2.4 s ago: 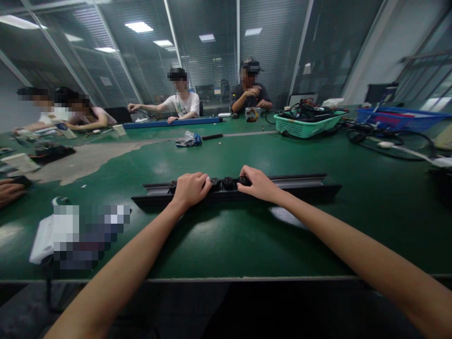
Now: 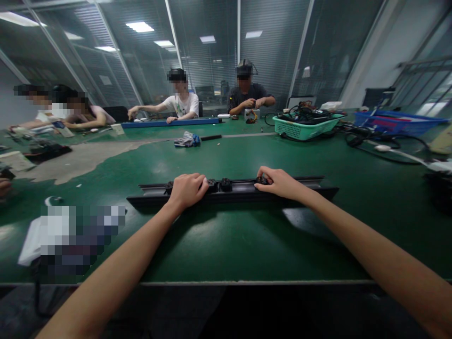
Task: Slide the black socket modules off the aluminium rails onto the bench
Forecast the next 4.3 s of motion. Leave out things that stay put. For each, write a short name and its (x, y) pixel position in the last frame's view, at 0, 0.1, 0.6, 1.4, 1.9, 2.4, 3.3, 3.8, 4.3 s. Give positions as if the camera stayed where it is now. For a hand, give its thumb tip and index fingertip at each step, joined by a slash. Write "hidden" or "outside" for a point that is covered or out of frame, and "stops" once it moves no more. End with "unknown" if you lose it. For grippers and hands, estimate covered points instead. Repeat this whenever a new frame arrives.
black socket module: (263, 180) (263, 180) (266, 180) (286, 180) (298, 179) (311, 178) (339, 177) (343, 177) (356, 175)
right hand: (257, 186)/(260, 181) (257, 186)/(261, 181) (261, 187)/(264, 182) (278, 185)/(282, 181) (290, 185)/(292, 180) (301, 184)/(303, 180) (330, 181)/(332, 178) (333, 181)/(337, 179) (343, 178)/(348, 175)

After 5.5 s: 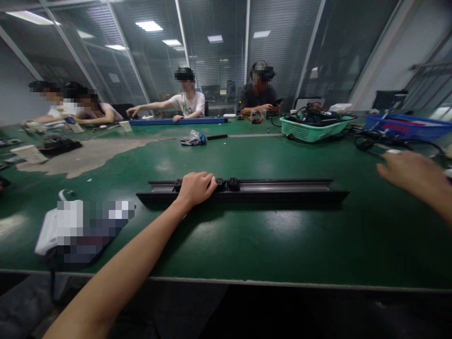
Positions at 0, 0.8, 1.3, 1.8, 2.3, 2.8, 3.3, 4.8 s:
black socket module: (234, 184) (236, 183) (235, 183) (237, 183) (238, 183) (243, 183) (248, 181) (259, 182)
right hand: (360, 162)/(360, 163) (229, 188)/(234, 183) (230, 188)/(234, 183) (232, 188)/(235, 183) (233, 188)/(236, 183) (238, 188)/(241, 182) (243, 190)/(247, 182) (254, 189)/(258, 181)

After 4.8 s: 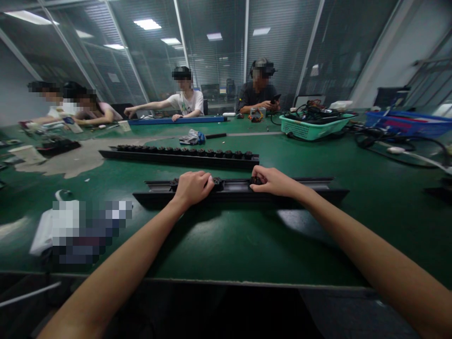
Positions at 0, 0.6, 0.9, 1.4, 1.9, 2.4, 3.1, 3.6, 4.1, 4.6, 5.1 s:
black socket module: (257, 181) (263, 180) (265, 180) (270, 179) (273, 179) (277, 179) (278, 181) (280, 179) (280, 179) (280, 179) (286, 178)
right hand: (252, 188)/(256, 180) (257, 188)/(261, 180) (261, 188)/(264, 180) (267, 188)/(270, 180) (269, 187)/(272, 179) (270, 187)/(271, 182) (270, 185)/(273, 182) (270, 183)/(276, 181) (271, 183)/(279, 179) (271, 181)/(277, 180) (277, 181)/(283, 179)

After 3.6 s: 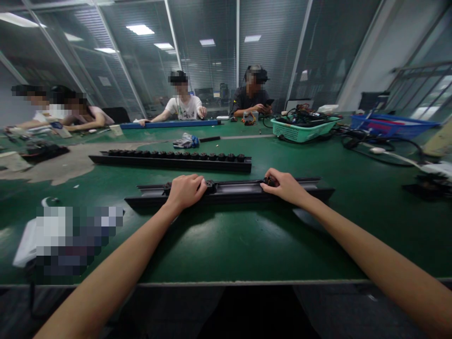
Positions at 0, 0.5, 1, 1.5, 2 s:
right hand: (261, 185)/(267, 183) (263, 185)/(269, 181) (263, 183)/(267, 182) (268, 182)/(274, 181) (271, 183)/(277, 182)

